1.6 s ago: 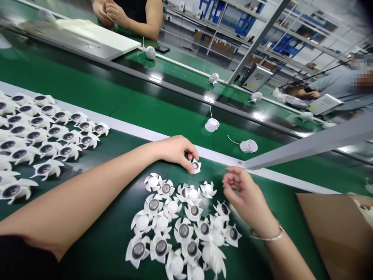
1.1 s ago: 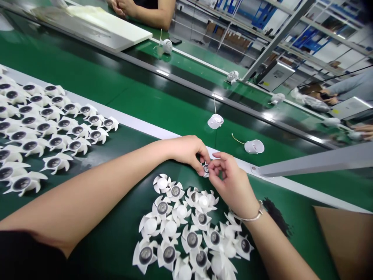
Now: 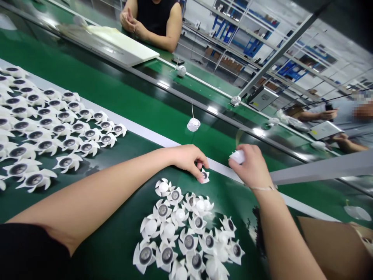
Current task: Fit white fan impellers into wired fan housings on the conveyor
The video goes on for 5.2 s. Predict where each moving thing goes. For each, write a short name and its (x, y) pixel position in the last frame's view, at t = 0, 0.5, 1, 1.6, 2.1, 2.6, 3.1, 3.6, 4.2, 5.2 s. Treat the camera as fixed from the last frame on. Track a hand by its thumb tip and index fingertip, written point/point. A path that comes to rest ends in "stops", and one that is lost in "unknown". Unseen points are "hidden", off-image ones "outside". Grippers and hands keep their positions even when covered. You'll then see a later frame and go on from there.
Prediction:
white wired fan housing: (238, 157) (211, 173) (216, 176) (210, 125) stops
white fan impeller: (206, 205) (206, 205) (206, 205) (211, 211) (214, 183) (211, 184) (211, 184) (211, 183) stops
white wired fan housing: (357, 212) (357, 212) (357, 212) (357, 212) (357, 212) (357, 212) (357, 212) (316, 191) (300, 182) (302, 187)
left hand: (204, 182)/(208, 170) (213, 166)/(206, 163) (213, 173)/(203, 167) (205, 210)/(210, 208) (213, 186)/(220, 191) (209, 192)/(227, 175) (211, 192)/(227, 171) (212, 194)/(224, 174) (214, 193)/(223, 174) (219, 191)/(224, 174)
right hand: (230, 160)/(231, 151) (210, 182)/(208, 178) (212, 181)/(209, 176) (252, 219)/(248, 219) (245, 218)/(245, 226) (217, 184)/(215, 186) (215, 188)/(213, 189) (307, 179)/(305, 180) (285, 185)/(303, 181) (271, 193)/(277, 185)

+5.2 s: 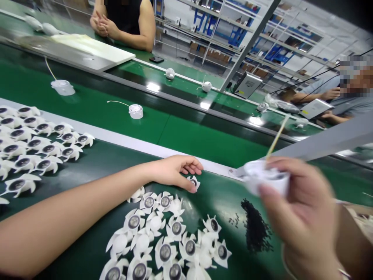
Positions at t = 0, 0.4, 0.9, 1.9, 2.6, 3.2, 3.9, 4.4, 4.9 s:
white wired fan housing: (265, 179) (191, 184) (194, 187) (178, 125) stops
white fan impeller: (176, 206) (176, 206) (176, 206) (194, 208) (195, 186) (191, 185) (195, 186) (197, 184) (194, 181)
left hand: (195, 192)/(202, 171) (196, 180)/(197, 167) (198, 178)/(195, 171) (192, 221)/(201, 207) (191, 195)/(191, 187) (190, 194)/(193, 182) (191, 195)/(196, 180) (196, 195)/(193, 179) (192, 189)/(190, 175)
right hand: (243, 188)/(249, 177) (199, 195)/(194, 192) (201, 193)/(197, 192) (247, 211)/(238, 214) (210, 189)/(207, 192) (199, 187)/(196, 185) (290, 163)/(286, 164) (293, 155)/(278, 169) (311, 155)/(288, 176)

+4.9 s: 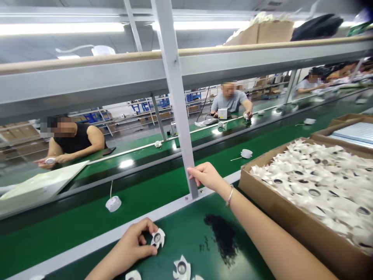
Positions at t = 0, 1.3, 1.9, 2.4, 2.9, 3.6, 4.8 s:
white fan impeller: (157, 238) (159, 239) (159, 240) (159, 240) (155, 242) (154, 248) hidden
white wired fan housing: (247, 154) (227, 160) (220, 161) (226, 156) (200, 181) (138, 241) (117, 198)
left hand: (157, 249)/(151, 236) (157, 251)/(154, 238) (158, 252)/(155, 240) (157, 249)/(155, 241) (152, 235)/(154, 229) (153, 236)/(155, 227) (147, 225)/(149, 227)
right hand: (187, 168)/(195, 184) (222, 165)/(236, 155) (217, 162)/(224, 157) (226, 151)/(232, 149) unknown

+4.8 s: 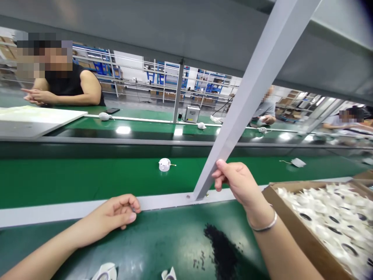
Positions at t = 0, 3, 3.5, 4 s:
left hand: (138, 214)/(138, 213) (137, 212)/(137, 209) (140, 218)/(140, 214) (139, 227)/(141, 218)
right hand: (216, 162)/(211, 178) (204, 188)/(204, 192) (206, 244)/(205, 252) (202, 255)/(193, 270)

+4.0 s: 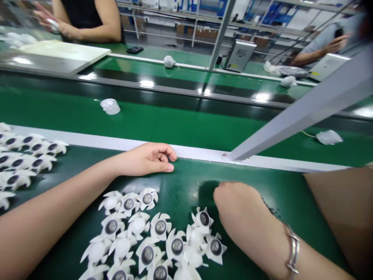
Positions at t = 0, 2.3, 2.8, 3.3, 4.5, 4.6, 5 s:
white fan impeller: (148, 198) (172, 178) (171, 177) (169, 179) hidden hidden hidden
white wired fan housing: (329, 138) hidden hidden (229, 163) (192, 140) stops
white fan impeller: (129, 204) (129, 204) (129, 204) (129, 204) (140, 199) (147, 199) (157, 200)
left hand: (175, 169)/(174, 162) (173, 194)/(182, 175) (173, 194)/(181, 174) (174, 166)/(180, 162) (148, 202)/(171, 170) (154, 197)/(172, 168) (144, 211)/(172, 173)
right hand: (236, 206)/(223, 213) (305, 123)/(308, 128) unknown

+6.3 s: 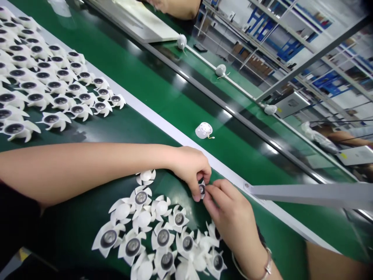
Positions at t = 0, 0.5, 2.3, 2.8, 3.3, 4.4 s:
left hand: (199, 204)/(204, 186) (197, 200)/(204, 186) (198, 184)/(203, 182) unknown
right hand: (207, 193)/(204, 195) (211, 200)/(204, 209) unknown

